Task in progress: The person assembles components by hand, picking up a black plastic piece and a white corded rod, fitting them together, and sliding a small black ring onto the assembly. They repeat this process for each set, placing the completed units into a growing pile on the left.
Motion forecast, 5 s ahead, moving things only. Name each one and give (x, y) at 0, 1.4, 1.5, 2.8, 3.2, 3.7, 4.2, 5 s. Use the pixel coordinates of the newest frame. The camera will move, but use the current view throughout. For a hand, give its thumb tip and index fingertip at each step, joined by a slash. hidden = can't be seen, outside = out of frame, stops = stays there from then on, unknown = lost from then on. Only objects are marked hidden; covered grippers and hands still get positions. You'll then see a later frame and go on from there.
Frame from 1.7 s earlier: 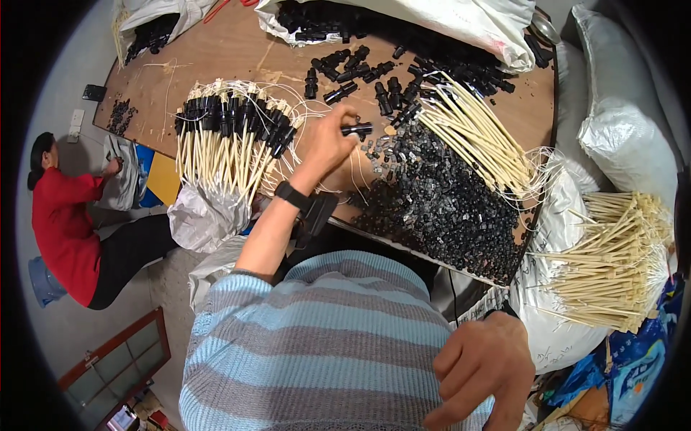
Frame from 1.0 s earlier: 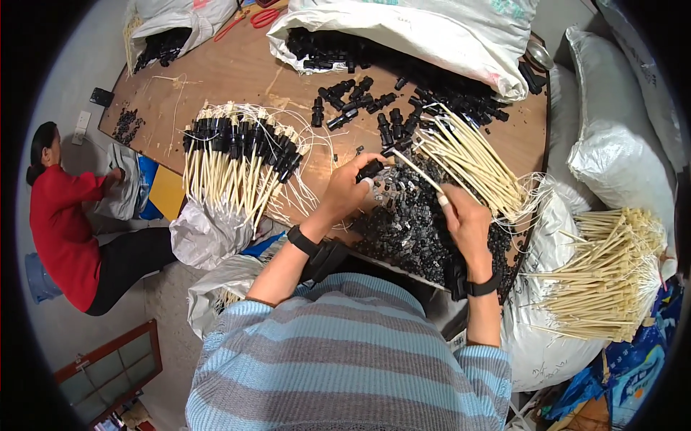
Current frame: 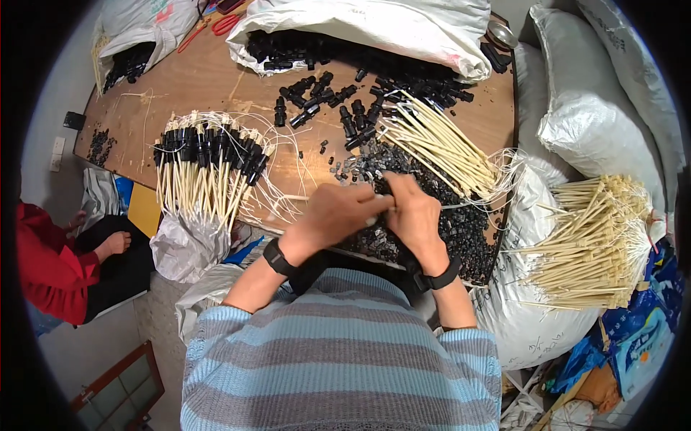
white corded rod: (340, 199) hidden hidden (334, 206) (344, 201) (342, 199) (347, 189) (362, 188)
left hand: (359, 207)/(376, 194) (349, 202)/(362, 184) (349, 202)/(360, 187) (295, 162)/(304, 148) (331, 175)/(341, 172) (320, 154)/(324, 147) (363, 190)/(371, 180) (353, 184)/(356, 180)
right hand: (391, 195)/(395, 185) (372, 204)/(369, 194) (371, 205)/(368, 194) (380, 197)/(378, 198) (379, 190)/(379, 197) (384, 190)/(384, 196) (377, 191)/(377, 184) (374, 195)/(386, 191)

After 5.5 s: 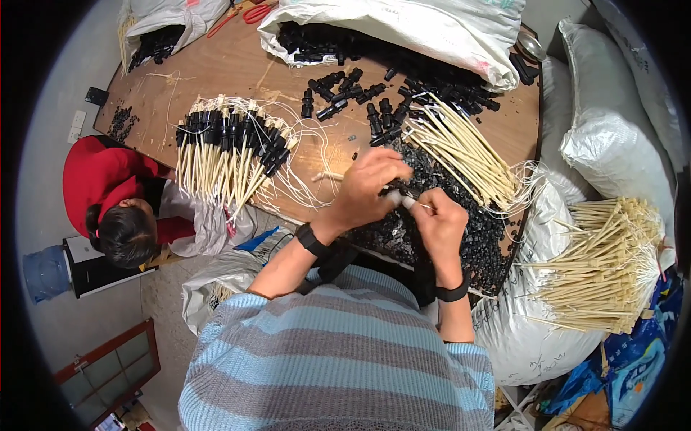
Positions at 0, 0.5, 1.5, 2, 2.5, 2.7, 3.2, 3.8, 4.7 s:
white corded rod: (362, 185) (379, 195) hidden hidden hidden hidden hidden hidden hidden
black plastic tube fitting: (385, 137) (385, 137) (389, 135) (370, 148) (353, 143) (364, 166) (360, 167) (365, 180) (375, 189)
white corded rod: hidden hidden hidden (428, 151) (408, 172) (402, 193) (343, 184) (351, 188) (345, 191)
left hand: (393, 187)/(404, 177) (394, 201)/(410, 188) (380, 150)/(387, 138) (363, 157)/(371, 142) (353, 154)/(365, 137) (360, 162)/(371, 157) (365, 179)/(371, 174) (367, 191)/(374, 178) (362, 197)/(379, 180)
right hand: (411, 200)/(423, 205) (415, 209)/(415, 197) (464, 179)/(469, 174) (457, 180)/(460, 182) (436, 205)/(436, 197) (424, 211)/(424, 204) (395, 210)/(399, 197) (384, 204)/(386, 197) (395, 202)/(392, 193)

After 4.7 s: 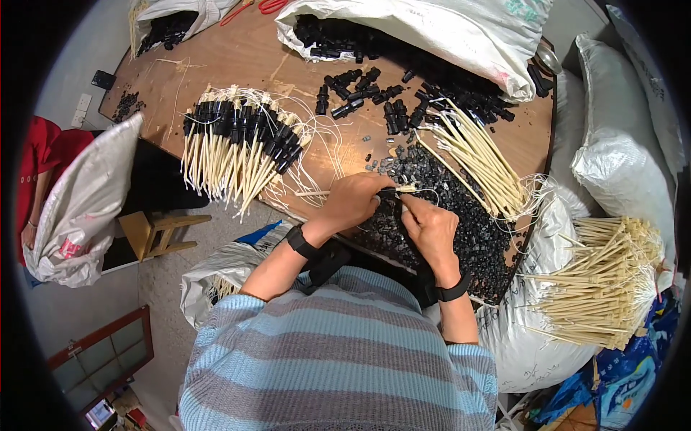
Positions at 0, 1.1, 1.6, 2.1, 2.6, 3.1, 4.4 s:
black plastic tube fitting: (387, 192) hidden (401, 196) (401, 196) (401, 196) (401, 196) hidden
white corded rod: (356, 192) hidden (373, 189) (376, 189) (380, 188) (384, 188) hidden
left hand: (373, 199)/(391, 183) (385, 206)/(387, 205) (358, 138)/(368, 125) (396, 195)/(410, 191) (368, 172)/(376, 166) (388, 202)/(408, 185) (381, 124)/(397, 118)
right hand: (406, 207)/(404, 197) (397, 213)/(392, 204) (416, 197)/(413, 197) (399, 192)/(399, 190) (389, 195)/(394, 194) (416, 217)/(420, 193) (475, 193)/(476, 189)

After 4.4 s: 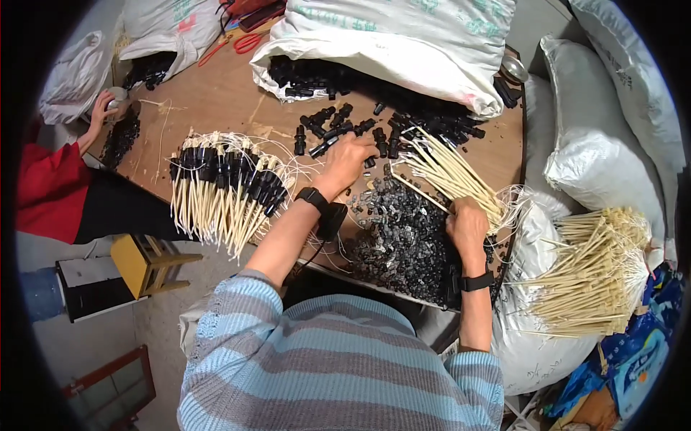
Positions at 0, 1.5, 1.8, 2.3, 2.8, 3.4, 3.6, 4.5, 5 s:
black plastic tube fitting: (368, 157) (369, 211) (368, 215) hidden hidden (387, 233) (387, 232) (386, 229) (373, 224)
white corded rod: (423, 195) (355, 218) (345, 218) (343, 227) (351, 230) (359, 233) (359, 231) (359, 224) (327, 221)
left hand: (360, 157)/(375, 150) (369, 220)/(376, 210) (354, 221)/(373, 206) (366, 237)/(388, 220) (364, 238)/(372, 236) (353, 200)/(361, 189) (383, 219)/(393, 215) (379, 235)/(393, 218) (358, 226)/(364, 215)
right hand: (455, 213)/(456, 209) (386, 239)/(388, 228) (399, 229)/(398, 221) (387, 236)/(385, 226) (382, 241)/(379, 232) (396, 228)/(395, 226) (391, 222)/(391, 220) (413, 234)/(408, 223) (376, 229)/(382, 212)

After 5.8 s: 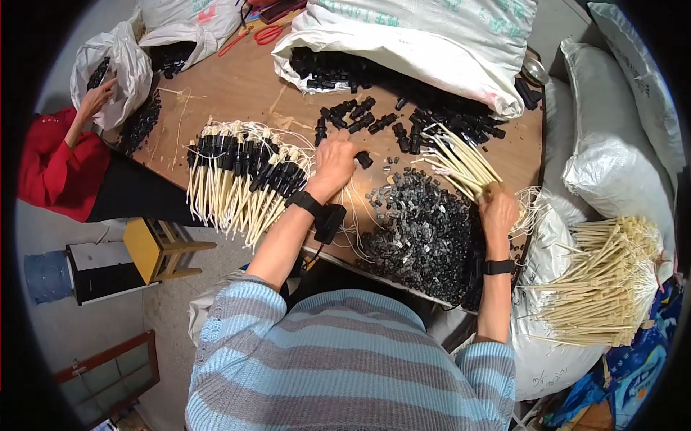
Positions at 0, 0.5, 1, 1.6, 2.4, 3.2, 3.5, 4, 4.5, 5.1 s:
black plastic tube fitting: (362, 158) (330, 188) (356, 217) (357, 221) (414, 209) (431, 205) (330, 176) (382, 185) (375, 185) (366, 185)
white corded rod: hidden hidden hidden hidden hidden (486, 155) (493, 138) (496, 152) (416, 220) (348, 198)
bunch of white corded rods: (466, 165) (462, 162) (483, 163) (493, 173) (493, 168) (489, 174) stops
left hand: (352, 159)/(360, 149) (327, 195)/(338, 181) (352, 225)/(363, 209) (351, 231)/(363, 212) (410, 220)/(421, 206) (424, 210)/(434, 195) (336, 186)/(339, 170) (371, 196)/(384, 175) (386, 207)/(404, 206) (371, 195)/(370, 187)
right hand: (484, 194)/(488, 193) (478, 201)/(481, 183) (513, 186)/(521, 168) (472, 248)/(479, 234) (501, 200)/(507, 172) (503, 178)/(506, 178) (508, 163)/(508, 156) (506, 188)/(506, 175) (432, 235)/(426, 217) (464, 236)/(464, 231)

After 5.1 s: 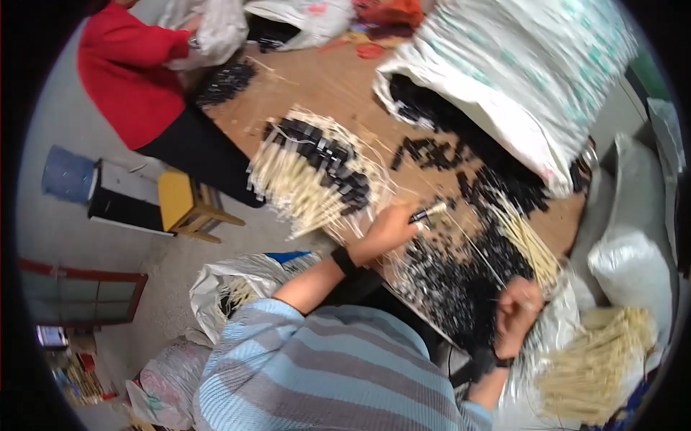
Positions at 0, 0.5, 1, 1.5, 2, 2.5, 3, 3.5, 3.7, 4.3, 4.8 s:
black plastic tube fitting: (417, 217) (434, 244) (437, 259) (434, 244) (440, 261) (434, 259) (435, 265) (436, 270) (437, 272) (444, 267) (440, 261)
white corded rod: (399, 223) (413, 242) (408, 245) (412, 244) (404, 246) (411, 252) (412, 256) (412, 260) (412, 263) hidden hidden
left hand: (421, 226)/(421, 219) (424, 252)/(439, 240) (424, 257)/(443, 250) (423, 250)/(438, 239) (424, 260)/(445, 253) (430, 265)/(444, 257) (432, 262)/(440, 261) (405, 212)/(414, 205) (402, 208)/(411, 201) (434, 263)/(454, 258) (434, 258)/(441, 253)
right hand: (492, 284)/(493, 280) (453, 273)/(454, 264) (450, 270)/(450, 263) (458, 271)/(459, 263) (451, 270)/(454, 262) (448, 272)/(451, 265) (447, 271)/(450, 260) (448, 273)/(445, 271) (449, 272)/(446, 271) (453, 263)/(453, 260) (446, 266)/(449, 261)

